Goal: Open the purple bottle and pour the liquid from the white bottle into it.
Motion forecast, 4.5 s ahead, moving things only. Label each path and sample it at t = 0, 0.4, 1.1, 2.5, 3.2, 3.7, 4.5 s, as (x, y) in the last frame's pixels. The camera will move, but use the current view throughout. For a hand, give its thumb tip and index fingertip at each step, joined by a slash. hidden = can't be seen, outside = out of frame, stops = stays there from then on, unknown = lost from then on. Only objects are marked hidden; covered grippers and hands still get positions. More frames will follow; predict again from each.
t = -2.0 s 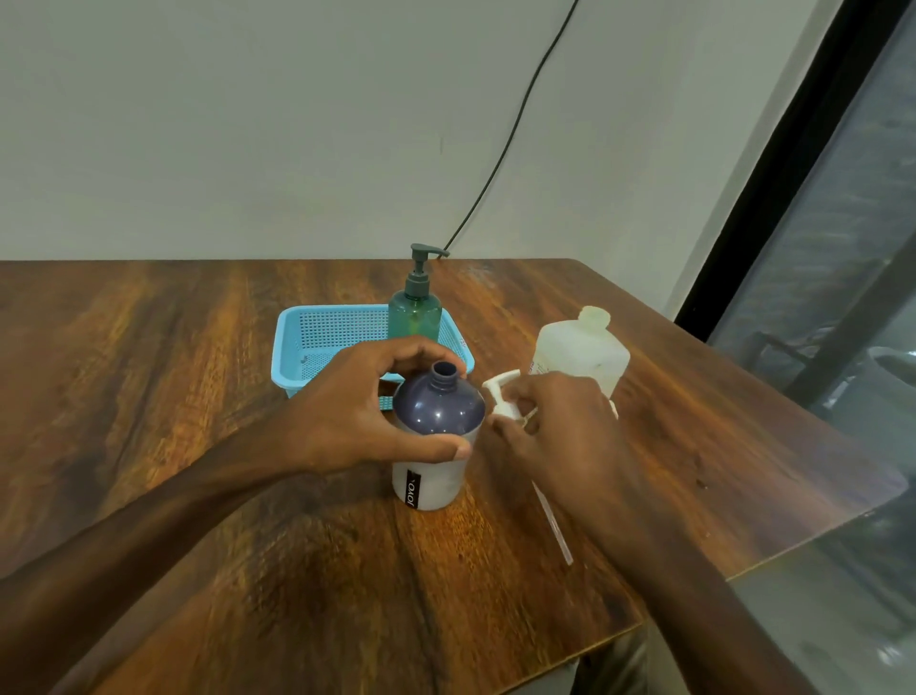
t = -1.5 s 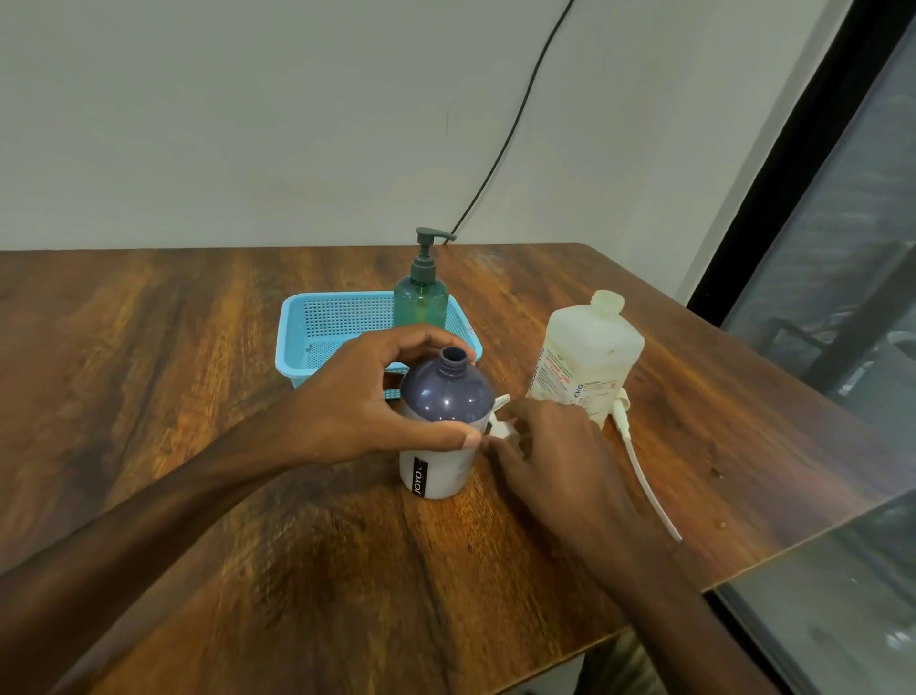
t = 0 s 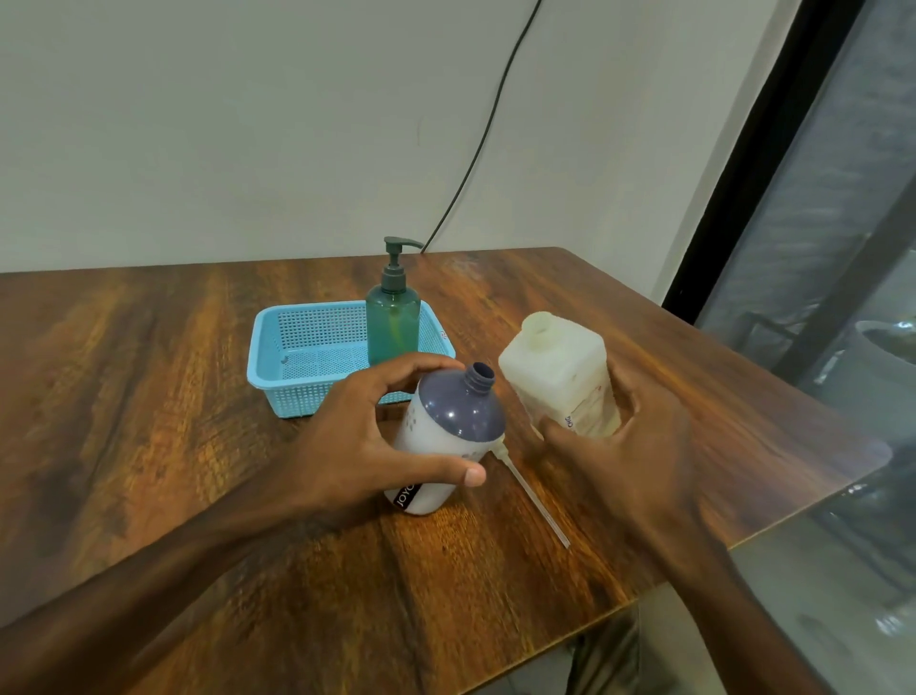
square translucent white bottle: (563, 378) (563, 388) (571, 386) (575, 373) (576, 363) stops
right hand: (537, 422)/(581, 360) (546, 431)/(586, 348) (561, 430)/(592, 339) (570, 422)/(588, 324) (578, 413)/(581, 313) (580, 407)/(580, 306) (581, 403)/(574, 305)

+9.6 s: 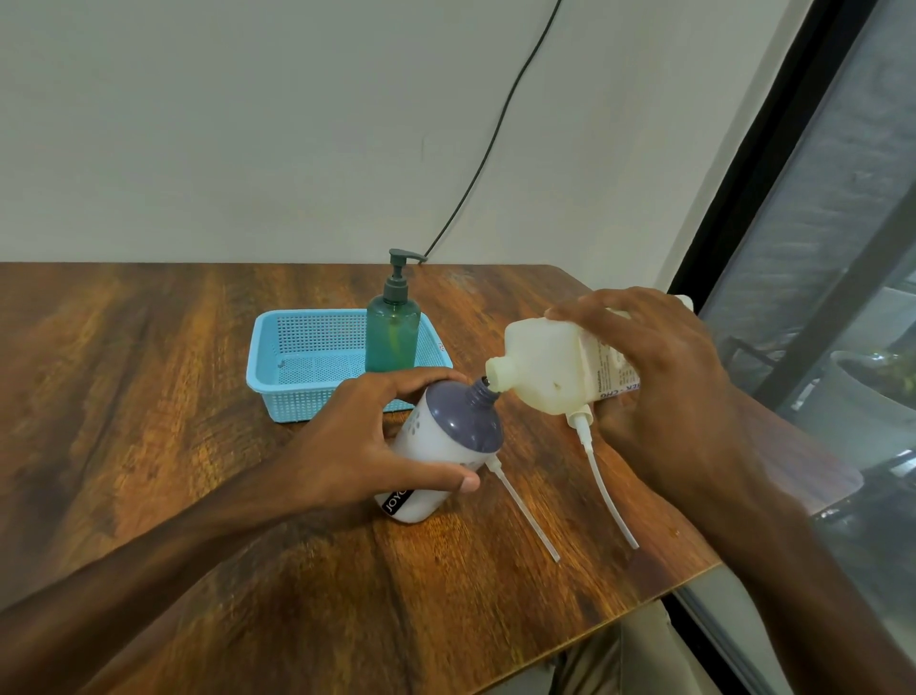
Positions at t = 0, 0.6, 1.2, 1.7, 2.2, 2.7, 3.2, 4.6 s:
square translucent white bottle: (572, 363) (572, 361) (571, 356) (570, 354) (567, 353) (569, 349) (563, 346) (555, 332)
right hand: (566, 404)/(563, 314) (566, 405)/(560, 314) (565, 401)/(552, 309) (563, 399)/(550, 308) (559, 397)/(548, 305) (559, 392)/(548, 300) (556, 389)/(544, 296) (549, 378)/(523, 282)

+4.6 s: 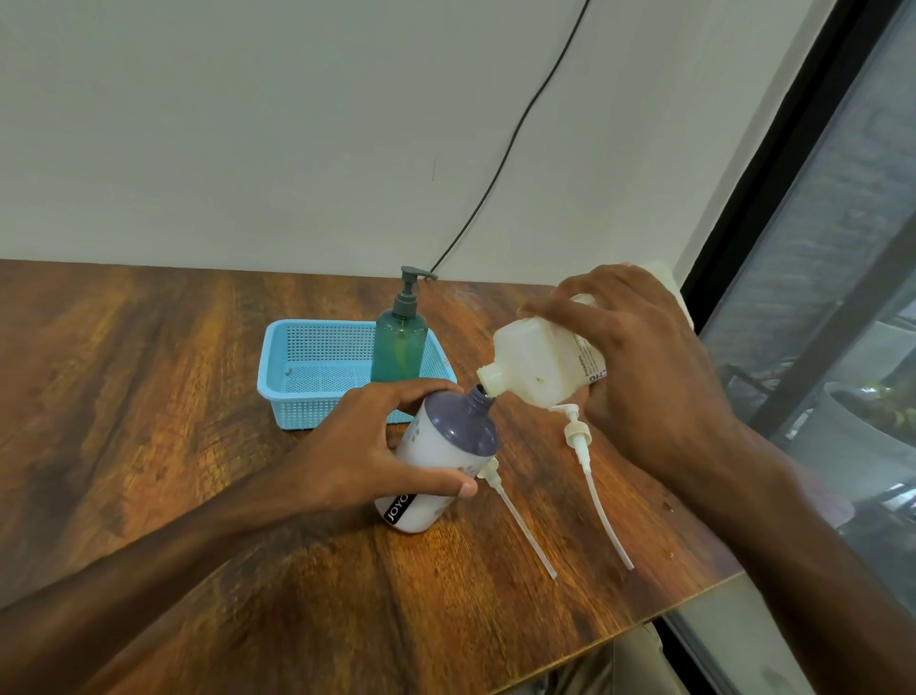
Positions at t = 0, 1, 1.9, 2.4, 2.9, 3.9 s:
square translucent white bottle: (560, 353) (544, 335) (518, 319) (506, 320) (528, 327) (544, 396)
left hand: (473, 486)/(470, 394) (468, 486)/(464, 399) (458, 484)/(458, 399) (459, 483)/(458, 397) (458, 480)/(460, 397) (455, 489)/(455, 395)
right hand: (552, 396)/(531, 304) (539, 378)/(504, 297) (503, 344)/(465, 275) (503, 366)/(477, 295) (529, 382)/(496, 292) (530, 425)/(567, 361)

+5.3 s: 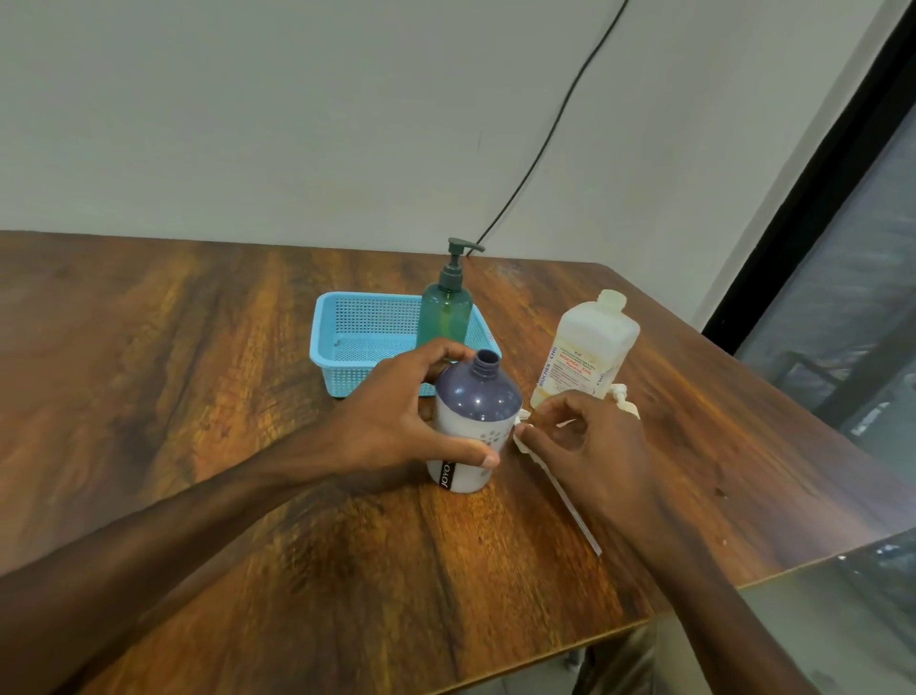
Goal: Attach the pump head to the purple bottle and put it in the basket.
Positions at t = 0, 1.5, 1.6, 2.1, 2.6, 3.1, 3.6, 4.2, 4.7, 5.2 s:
purple bottle with white label: (472, 423) (473, 424) (475, 422) (476, 426) (487, 428) (487, 427) (492, 429) (500, 427) stops
white pump head with straight tube: (527, 437) (492, 353) (491, 355) (493, 353) (501, 359) (502, 356) (508, 356) (520, 356) (526, 353) (527, 352)
left hand: (495, 457)/(483, 355) (499, 458)/(489, 358) (501, 458)/(490, 356) (519, 378)/(493, 339) (504, 376)/(504, 338) (511, 371)/(505, 322) (522, 371)/(505, 320) (546, 375)/(522, 346) (546, 366)/(542, 345) (559, 374)/(545, 362)
right hand: (524, 428)/(537, 415) (491, 376)/(498, 326) (479, 393)/(497, 329) (450, 460)/(468, 398) (460, 461)/(481, 397) (459, 458)/(484, 400) (464, 460)/(486, 404) (476, 445)/(504, 381) (478, 441)/(511, 374) (479, 440)/(513, 381)

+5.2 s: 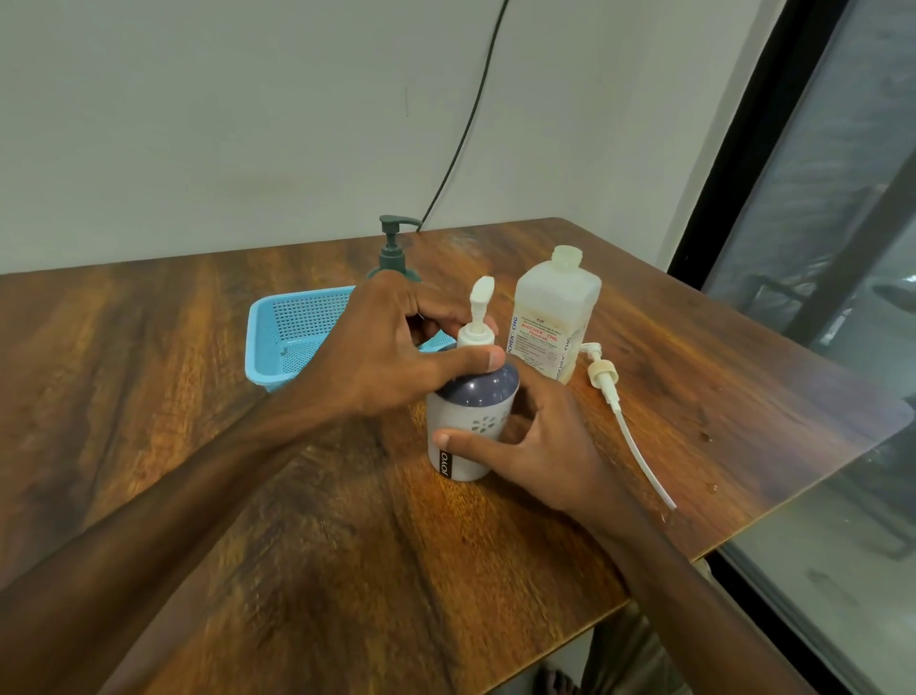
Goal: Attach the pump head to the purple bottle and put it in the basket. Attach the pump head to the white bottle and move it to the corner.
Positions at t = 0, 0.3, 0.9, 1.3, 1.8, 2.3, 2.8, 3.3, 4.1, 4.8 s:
purple bottle with white label: (469, 414) (469, 414) (466, 414) (409, 361) (305, 296) (313, 321) stops
square translucent white bottle: (551, 318) (551, 318) (551, 318) (551, 318) (551, 318) (551, 318) (551, 318) (551, 318) (503, 390) (503, 370)
white pump head with straight tube: (475, 334) (476, 335) (475, 341) (404, 277) (284, 221) (301, 258) stops
left hand: (515, 352)/(500, 339) (504, 354)/(504, 343) (357, 268)/(377, 254) (297, 303)/(283, 291) (233, 291)/(273, 306) (244, 307)/(278, 304) (285, 317)/(233, 279) (441, 394)/(448, 354) (516, 457)/(470, 346) (515, 431)/(478, 341)
right hand: (445, 436)/(472, 364) (446, 438)/(467, 356) (440, 437)/(475, 352) (380, 382)/(400, 285) (262, 292)/(307, 253) (304, 339)/(326, 286) (347, 343)/(376, 295) (547, 349)/(628, 293) (462, 441)/(527, 364) (589, 362)/(599, 356)

